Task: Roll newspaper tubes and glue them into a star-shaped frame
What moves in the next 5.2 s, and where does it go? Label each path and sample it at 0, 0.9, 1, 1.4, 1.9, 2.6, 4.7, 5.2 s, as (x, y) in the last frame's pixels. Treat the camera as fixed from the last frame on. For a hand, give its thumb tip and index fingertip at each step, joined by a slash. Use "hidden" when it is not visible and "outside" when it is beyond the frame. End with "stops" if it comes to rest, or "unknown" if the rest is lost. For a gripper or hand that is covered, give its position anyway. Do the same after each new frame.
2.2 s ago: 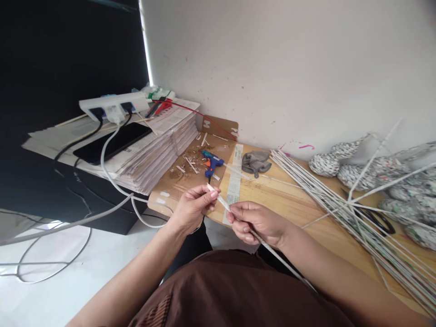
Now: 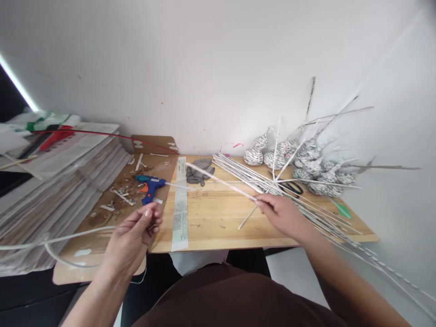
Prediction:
flat newspaper strip: (181, 203) (181, 203) (177, 199) (181, 198) (182, 202) (192, 195) (200, 199) (195, 199)
crumpled grey cloth: (199, 171) (199, 171) (199, 171) (194, 173) (190, 174) (197, 170) hidden hidden
left hand: (155, 213)/(156, 206) (168, 238)/(174, 233) (169, 233)/(173, 231) (179, 221)/(175, 221) (174, 223)/(174, 225) (147, 196)/(172, 200) (204, 169)/(199, 168) unknown
right hand: (258, 202)/(252, 203) (198, 215)/(193, 216) (196, 218)/(189, 215) (197, 178)/(197, 161) (188, 164)/(195, 169) (201, 233)/(194, 243) (210, 174)/(210, 179) (211, 172)/(212, 175)

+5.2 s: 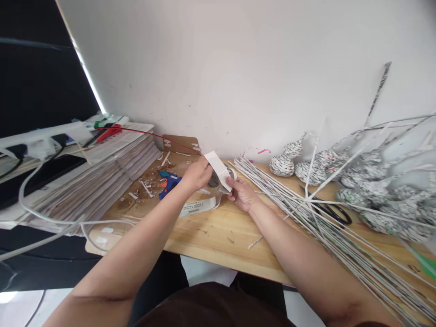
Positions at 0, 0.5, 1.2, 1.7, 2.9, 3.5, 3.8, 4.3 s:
flat newspaper strip: (208, 203) (212, 197) (211, 226) (217, 229) (216, 222) (214, 225) (216, 225) (210, 218)
right hand: (226, 177)/(228, 181) (230, 175)/(226, 182) (235, 171)/(234, 179) (235, 171)/(235, 178) (219, 186)/(219, 177) (214, 191)/(213, 194) (218, 188)/(219, 190) (219, 184)/(220, 192)

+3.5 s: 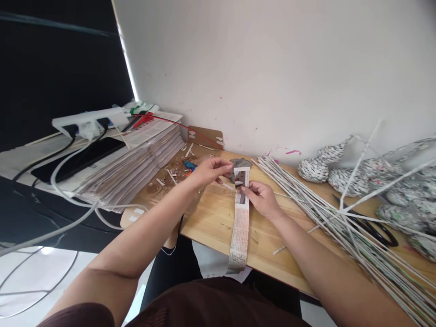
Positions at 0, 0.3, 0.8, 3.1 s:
flat newspaper strip: (240, 223) (242, 223) (236, 214) (229, 215)
left hand: (234, 169)/(235, 168) (242, 178)/(251, 172) (243, 163)/(246, 164) (244, 169)/(246, 173)
right hand: (241, 188)/(240, 191) (246, 185)/(246, 188) (247, 181)/(246, 190) unknown

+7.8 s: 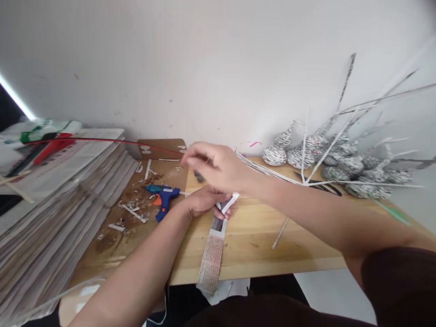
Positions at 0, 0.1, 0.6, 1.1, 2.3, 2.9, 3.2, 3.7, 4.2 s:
flat newspaper strip: (215, 243) (214, 246) (213, 242) (214, 238) (214, 232) stops
crumpled grey cloth: (200, 174) (203, 169) (201, 160) (203, 165) stops
left hand: (231, 190)/(230, 194) (236, 198)/(237, 204) (233, 193)/(236, 203) (229, 181)/(233, 186) (224, 177)/(226, 178) (224, 177)/(225, 179) (226, 176)/(226, 180) stops
right hand: (195, 158)/(192, 157) (203, 164)/(205, 157) (206, 162)/(203, 154) (218, 166)/(216, 171) (224, 173)/(220, 176) (223, 177)/(219, 183) (224, 177)/(218, 181) stops

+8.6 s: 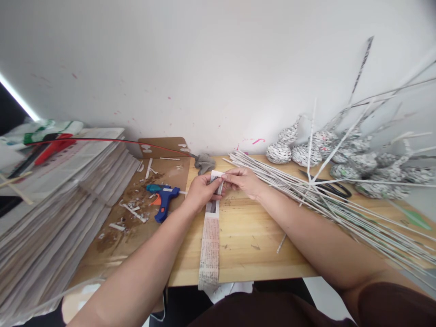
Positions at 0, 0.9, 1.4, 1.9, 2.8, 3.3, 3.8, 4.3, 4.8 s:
left hand: (226, 178)/(225, 181) (228, 180)/(228, 182) (220, 169)/(223, 174) (214, 168)/(219, 173) (228, 178)/(229, 185) (225, 178)/(227, 183) (230, 180)/(231, 185) (233, 184)/(233, 188) (230, 182)/(230, 183)
right hand: (222, 176)/(220, 180) (220, 173)/(226, 179) (209, 168)/(210, 168) unknown

